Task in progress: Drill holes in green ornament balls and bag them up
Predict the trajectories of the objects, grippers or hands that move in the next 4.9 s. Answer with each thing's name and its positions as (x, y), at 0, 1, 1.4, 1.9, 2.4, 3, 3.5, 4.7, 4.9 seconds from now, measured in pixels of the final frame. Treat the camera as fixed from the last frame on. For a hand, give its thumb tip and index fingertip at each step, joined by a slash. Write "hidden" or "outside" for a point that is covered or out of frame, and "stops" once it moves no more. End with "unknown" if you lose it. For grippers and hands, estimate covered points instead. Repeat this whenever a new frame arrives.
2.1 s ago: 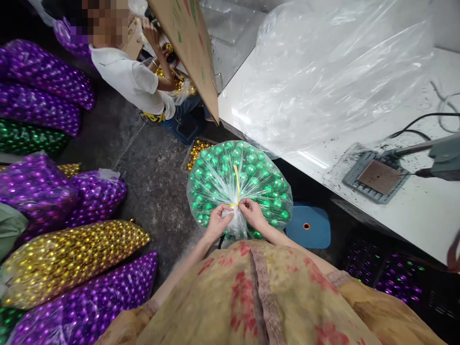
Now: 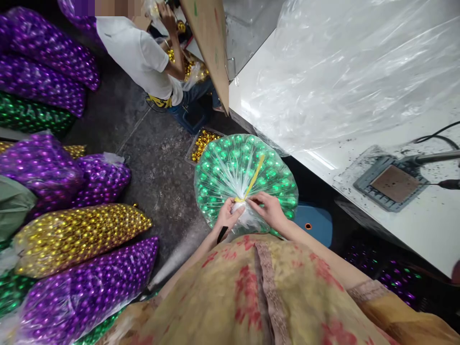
yellow tie strip: (251, 184) (243, 182) (243, 182) (246, 183) (244, 182) (246, 182) (251, 184) (244, 184) (241, 184)

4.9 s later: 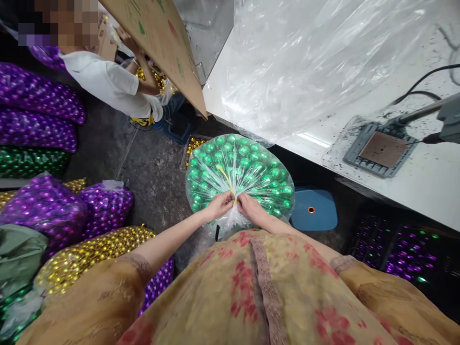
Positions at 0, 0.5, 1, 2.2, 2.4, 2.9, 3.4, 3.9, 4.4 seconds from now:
yellow tie strip: (229, 185) (230, 185) (233, 185) (234, 185) (237, 185) (233, 184) (239, 192) (234, 202) (242, 186)
right hand: (239, 203)/(237, 204) (238, 203)/(236, 203) (237, 204)/(236, 205) (240, 206)/(239, 208) (239, 206)/(239, 208) (237, 204)/(236, 203) (238, 204)/(239, 209) (237, 206)/(240, 213) (251, 187)/(253, 195)

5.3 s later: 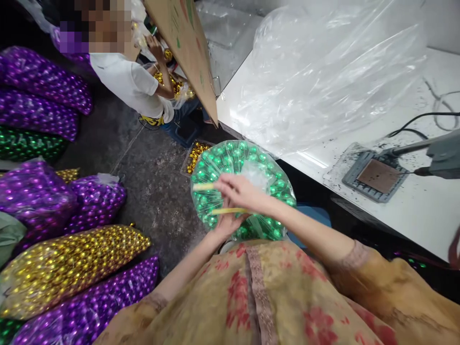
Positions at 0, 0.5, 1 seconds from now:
clear plastic bag of green ornament balls: (243, 190) (239, 190) (230, 191)
yellow tie strip: (219, 198) (293, 157) (282, 164)
left hand: (243, 207)/(237, 196) (221, 204)/(218, 199) (194, 245)/(193, 230)
right hand: (214, 180)/(224, 188) (288, 166)/(289, 158) (254, 176)/(262, 173)

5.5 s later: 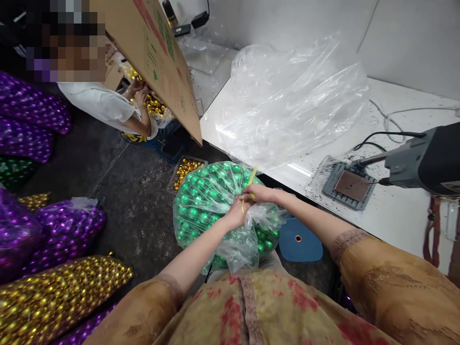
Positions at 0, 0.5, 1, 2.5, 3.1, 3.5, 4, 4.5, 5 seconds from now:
yellow tie strip: (249, 184) (247, 200) (247, 188) (240, 201) (237, 212) (237, 211) (240, 205) (239, 209) (241, 210)
right hand: (242, 197)/(249, 200) (255, 205)/(256, 214) (257, 206)/(253, 207) (244, 198)/(244, 201) (240, 203)/(240, 208) (239, 202)/(240, 207) (243, 204)/(244, 200) (241, 213)/(243, 216) (248, 207)/(250, 211)

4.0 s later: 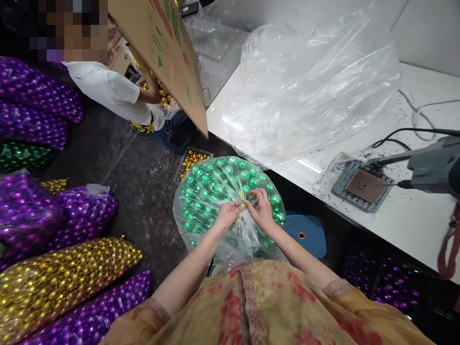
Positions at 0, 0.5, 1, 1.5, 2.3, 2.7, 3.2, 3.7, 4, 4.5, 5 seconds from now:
yellow tie strip: (244, 201) (243, 205) (244, 206) (244, 212) (243, 219) (240, 197) (253, 194) (245, 200) (249, 201) (253, 212) (250, 211)
left hand: (244, 205)/(243, 209) (246, 205)/(242, 209) (244, 208)/(244, 211) (238, 218)/(236, 226) (242, 209)/(239, 219) (244, 195)/(242, 192) (257, 196)/(260, 197) unknown
right hand: (246, 200)/(248, 196) (244, 209)/(246, 212) (251, 203)/(253, 207) (256, 205)/(264, 207) (259, 185)/(269, 194) (260, 180)/(263, 185) (257, 188)/(256, 190) (251, 194)/(250, 190) (259, 190)/(262, 187) (262, 200)/(262, 198) (251, 198)/(245, 197)

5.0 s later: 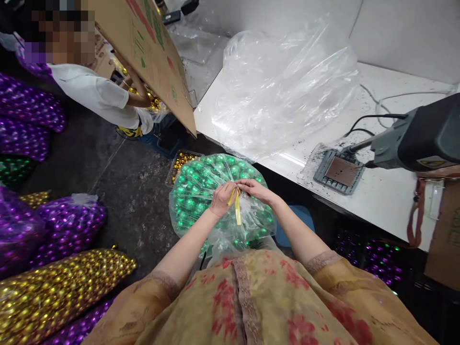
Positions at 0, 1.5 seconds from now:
left hand: (237, 189)/(239, 190) (231, 219)/(227, 209)
right hand: (237, 186)/(231, 187) (250, 194)/(249, 190)

